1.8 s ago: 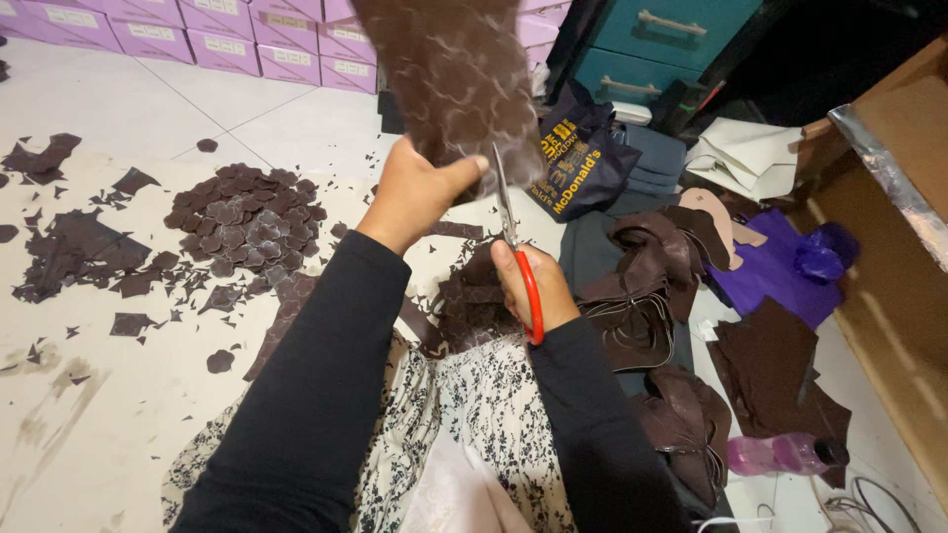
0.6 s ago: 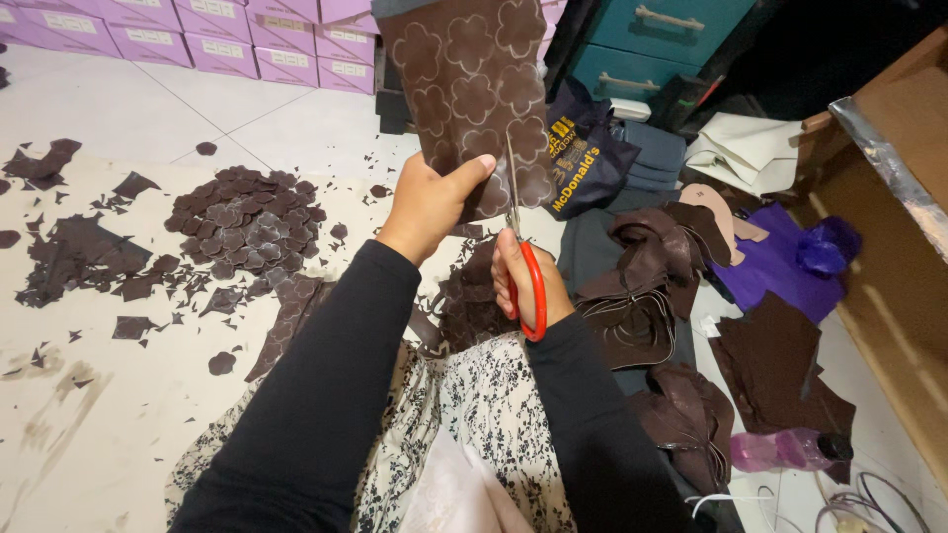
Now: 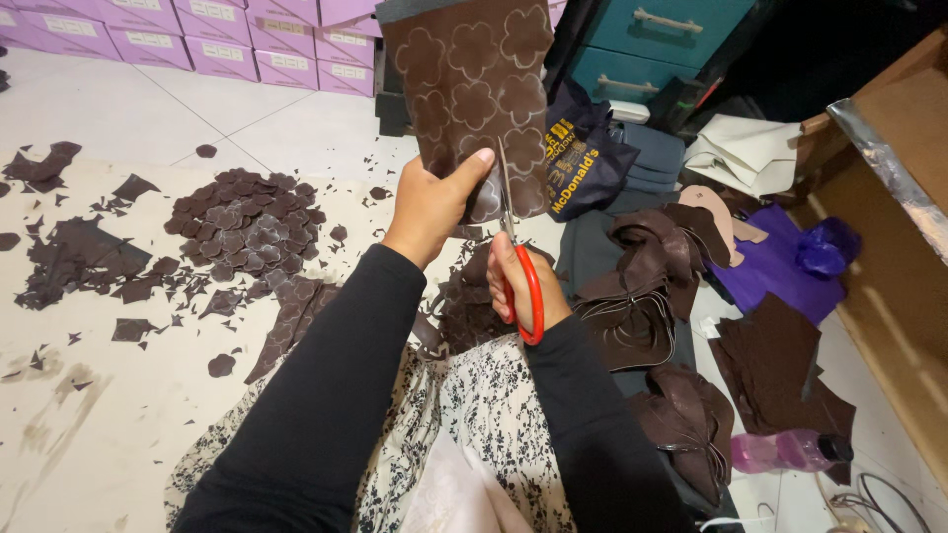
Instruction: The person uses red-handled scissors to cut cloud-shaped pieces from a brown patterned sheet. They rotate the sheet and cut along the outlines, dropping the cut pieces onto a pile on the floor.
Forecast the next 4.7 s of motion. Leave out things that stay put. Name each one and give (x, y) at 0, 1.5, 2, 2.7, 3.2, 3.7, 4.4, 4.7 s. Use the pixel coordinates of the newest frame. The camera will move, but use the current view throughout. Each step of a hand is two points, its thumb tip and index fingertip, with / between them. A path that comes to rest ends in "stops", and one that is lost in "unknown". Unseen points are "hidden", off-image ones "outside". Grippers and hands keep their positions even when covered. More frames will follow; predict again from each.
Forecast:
brown patterned sheet: (474, 104) (467, 106) (475, 120) (493, 130) (500, 137) (502, 137) (474, 130) (471, 129)
left hand: (485, 158)/(487, 161) (482, 158)/(482, 157) (469, 153)/(470, 147) (487, 169)/(486, 161) (494, 175)/(491, 165) (496, 176)/(495, 170) (477, 168)/(472, 147) (476, 167)/(471, 148)

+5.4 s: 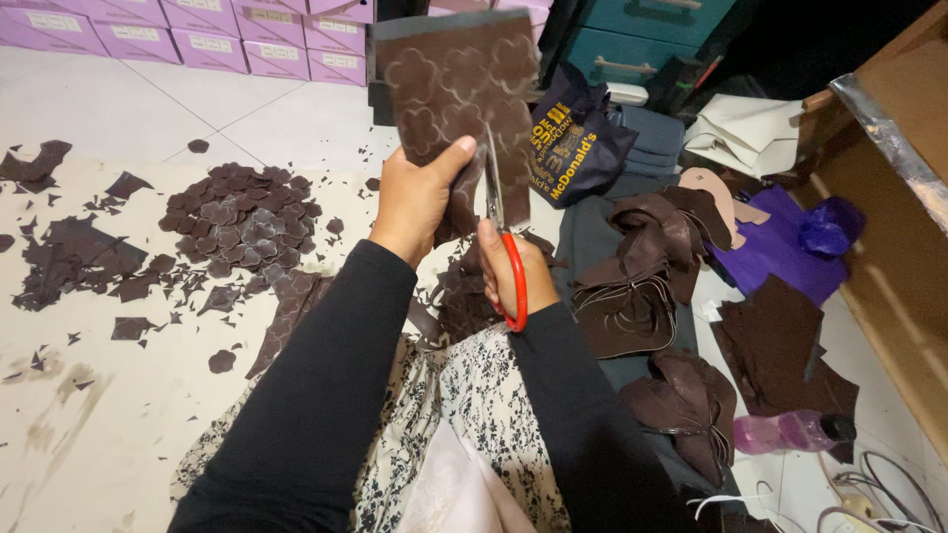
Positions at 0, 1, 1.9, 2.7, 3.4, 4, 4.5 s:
brown patterned sheet: (464, 116) (484, 131) (478, 137) (464, 130) (471, 137) stops
left hand: (468, 145)/(462, 136) (473, 157)/(476, 154) (478, 159)/(477, 152) (467, 149)/(464, 142) (475, 156)/(471, 148) stops
right hand: (488, 225)/(497, 267) (499, 227)/(502, 259) (506, 235)/(495, 255) (491, 247)/(490, 265) (497, 242)/(498, 265) (503, 224)/(497, 269) (494, 225)/(495, 266)

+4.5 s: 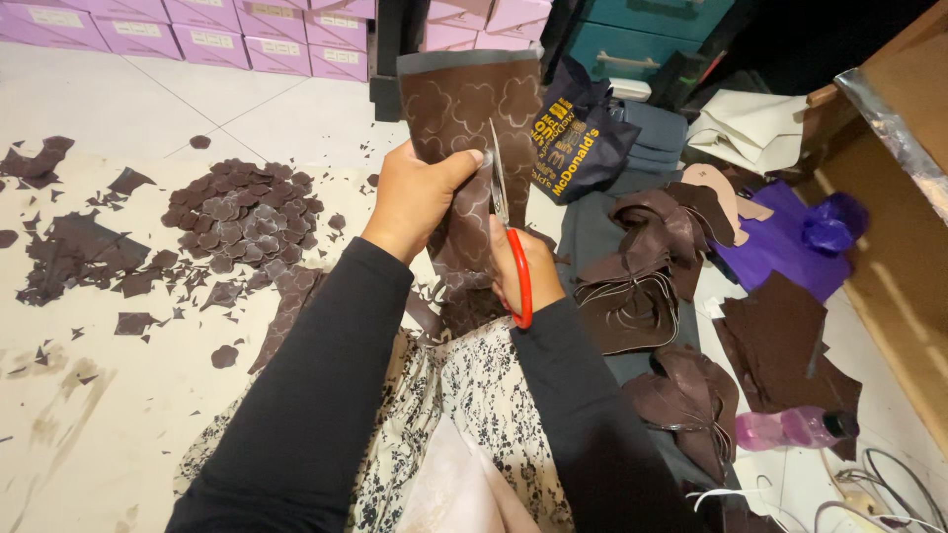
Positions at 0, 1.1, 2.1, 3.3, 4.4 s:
brown patterned sheet: (471, 136) (492, 140) (474, 152) (479, 148) (469, 141)
left hand: (476, 157)/(471, 144) (493, 161)/(494, 160) (468, 155)/(470, 142) stops
right hand: (496, 221)/(497, 262) (503, 221)/(482, 244) (493, 228)/(476, 252) stops

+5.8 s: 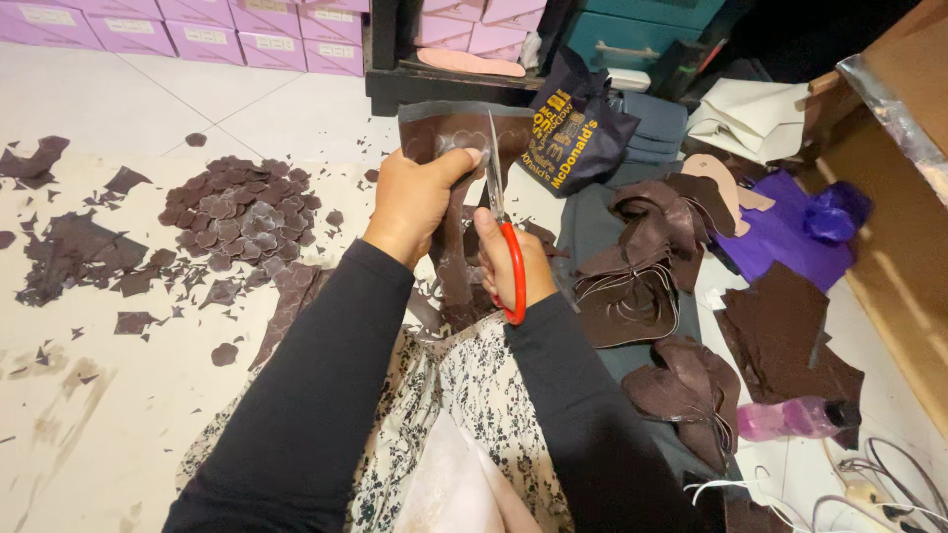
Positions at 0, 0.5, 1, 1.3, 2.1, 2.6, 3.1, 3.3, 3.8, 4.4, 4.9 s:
red-handled scissors: (501, 213) (506, 214) (502, 209) (502, 213) (504, 216) (552, 231) (579, 131) (579, 136) (632, 168) (557, 193) (518, 221)
brown patterned sheet: (467, 148) (474, 150) (471, 146) (466, 148) (465, 170) (418, 175) (478, 218) (488, 197) (528, 165) (443, 141) (414, 106)
left hand: (471, 157)/(473, 145) (480, 164)/(482, 155) (473, 158)/(475, 148) (471, 157)/(477, 152) (462, 153)/(471, 157) (401, 143)/(406, 146) (478, 172)/(492, 161) (470, 157)/(458, 122) (524, 189)/(535, 195) (462, 137)/(470, 134) (450, 119)/(454, 120)
right hand: (485, 214)/(492, 256) (498, 211)/(487, 251) (502, 210)/(484, 251) (495, 212)/(489, 256) (486, 214)/(490, 251) (531, 234)/(525, 273) (524, 177)/(557, 168) (534, 178)/(557, 174) (569, 185)/(589, 180) (528, 221)/(536, 232) (513, 236)/(504, 270)

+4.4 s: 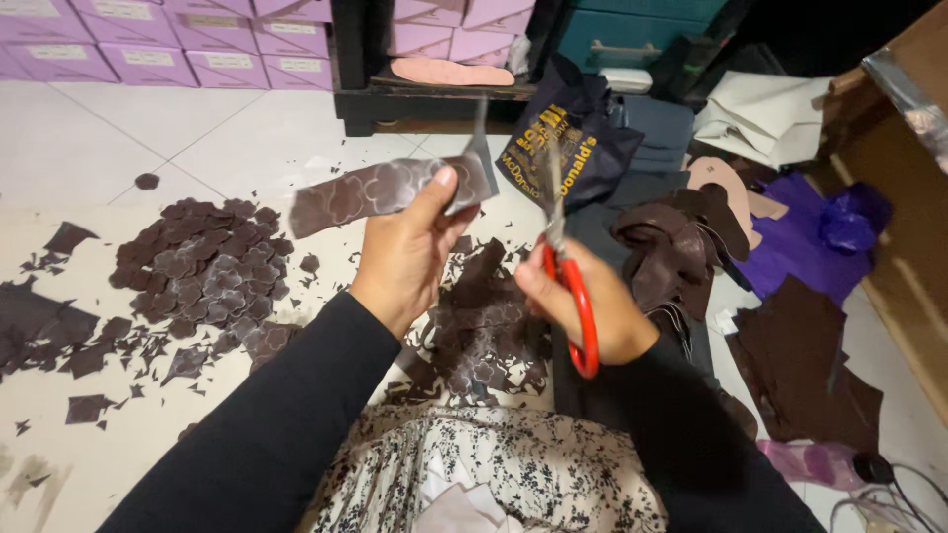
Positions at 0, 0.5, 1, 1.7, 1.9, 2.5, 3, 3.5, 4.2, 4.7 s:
red-handled scissors: (555, 237) (512, 270) (509, 266) (513, 254) (515, 255) (504, 258) (498, 257) (503, 249) (494, 252) (500, 242)
brown patterned sheet: (422, 182) (386, 145) (422, 184) (411, 190) (410, 190) (403, 188) (395, 188) (386, 184) (395, 177) (404, 174)
left hand: (444, 178)/(454, 171) (429, 159)/(434, 156) (454, 181)/(455, 181) (462, 186)/(468, 189) (462, 182)/(466, 189) (450, 172)/(478, 183) (434, 172)/(464, 177) (442, 169)/(472, 181) (441, 174)/(471, 203) (460, 176)/(474, 232)
right hand: (524, 271)/(534, 279) (507, 289)/(498, 324) (508, 275)/(491, 316) (509, 260)/(502, 303) (505, 258)/(509, 307) (504, 271)/(488, 311) (496, 270)/(492, 313) (500, 263)/(500, 310) (489, 263)/(494, 309) (499, 256)/(497, 303)

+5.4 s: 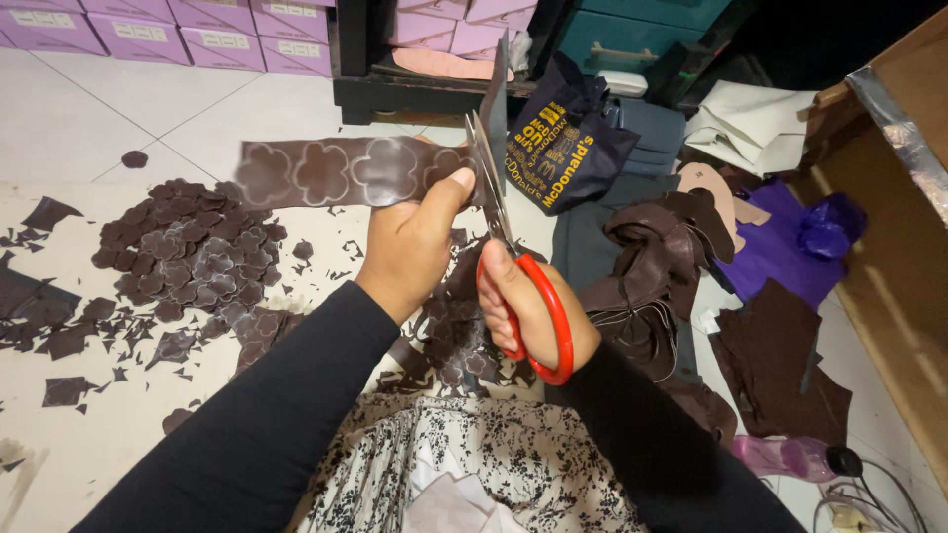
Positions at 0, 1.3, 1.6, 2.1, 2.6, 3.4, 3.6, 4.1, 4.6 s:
red-handled scissors: (504, 237) (508, 237) (505, 235) (598, 208) (603, 211) (562, 213) (587, 195) (597, 190) (600, 200)
brown patterned sheet: (407, 167) (425, 162) (506, 152) (536, 216) (527, 253) (492, 277) (493, 266) (490, 264) (461, 183)
narrow brown patterned strip: hidden hidden (379, 162) (415, 177) (381, 217) (338, 365) stops
left hand: (463, 180)/(476, 191) (450, 186)/(458, 220) (454, 181)/(463, 216) (480, 212)/(492, 233) (426, 264)/(428, 281) (452, 301)/(440, 242) (462, 280)/(462, 272) (445, 270)/(435, 272) (448, 204)/(455, 207)
right hand: (498, 244)/(500, 303) (501, 244)/(513, 300) (499, 238)/(509, 295) (573, 196)/(541, 215) (561, 236)/(567, 233) (536, 263)/(544, 245) (546, 236)/(564, 225) (555, 226)/(563, 209) (573, 183)/(563, 209)

